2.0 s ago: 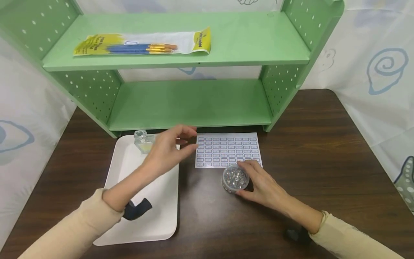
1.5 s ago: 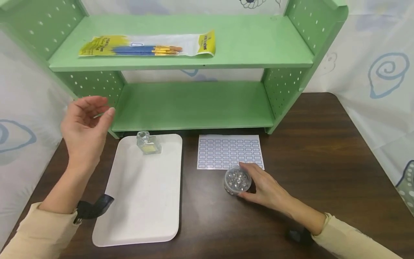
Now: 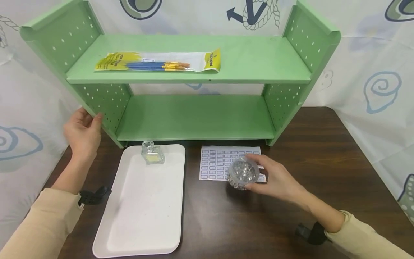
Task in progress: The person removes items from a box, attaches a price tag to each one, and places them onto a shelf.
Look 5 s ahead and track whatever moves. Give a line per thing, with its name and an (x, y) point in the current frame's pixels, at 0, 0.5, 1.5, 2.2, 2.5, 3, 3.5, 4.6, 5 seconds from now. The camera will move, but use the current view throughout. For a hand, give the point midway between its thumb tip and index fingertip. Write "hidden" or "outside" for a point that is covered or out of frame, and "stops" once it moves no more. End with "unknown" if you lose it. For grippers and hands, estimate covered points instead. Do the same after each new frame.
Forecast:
clear round jar of metal pins: (243, 173) (264, 96) (255, 56) stops
right hand: (241, 171) (264, 95) (255, 48) (253, 48) (252, 49) (252, 48) (253, 48) (263, 35) (262, 41)

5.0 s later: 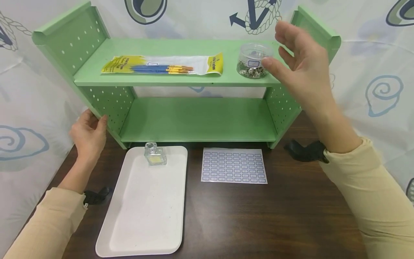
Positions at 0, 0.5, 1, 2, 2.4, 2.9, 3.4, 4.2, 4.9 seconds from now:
small glass perfume bottle: (155, 155) (155, 155) (155, 155) (155, 155) (155, 155) (155, 155) (155, 154) (155, 155) (194, 153)
left hand: (100, 112) (98, 112) (92, 121) (120, 152) (121, 157) stops
right hand: (264, 45) (241, 91) (215, 121) (183, 141) (170, 145) (155, 146) (145, 146) (147, 145) (191, 144)

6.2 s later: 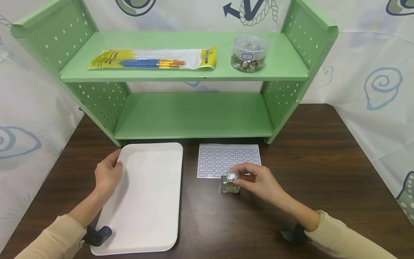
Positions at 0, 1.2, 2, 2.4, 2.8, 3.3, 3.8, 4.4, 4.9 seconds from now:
right hand: (227, 177) (241, 159) (252, 150) (251, 149) (251, 151) (252, 151) stops

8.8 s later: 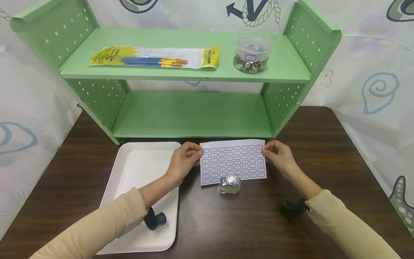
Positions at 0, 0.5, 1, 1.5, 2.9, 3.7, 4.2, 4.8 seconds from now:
small price tag sticker: (206, 150) (205, 149) (196, 145) (203, 148) (230, 166) (231, 190) stops
left hand: (197, 151) (195, 150) (188, 147) (194, 150) (220, 167) (221, 189) stops
right hand: (258, 150) (258, 150) (257, 149) (258, 151) (231, 167) (231, 190) stops

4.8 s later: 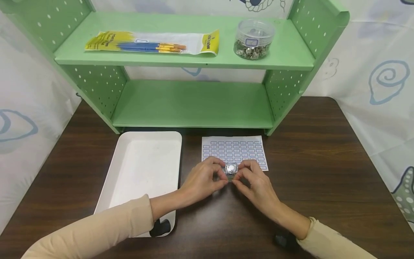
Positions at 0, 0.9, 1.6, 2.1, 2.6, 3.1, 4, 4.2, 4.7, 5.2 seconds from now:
left hand: (220, 182) (220, 180) (220, 179) (220, 179) (219, 177) (217, 176) (144, 113) (108, 99) (80, 93) (89, 95)
right hand: (230, 181) (231, 178) (232, 173) (229, 171) stops

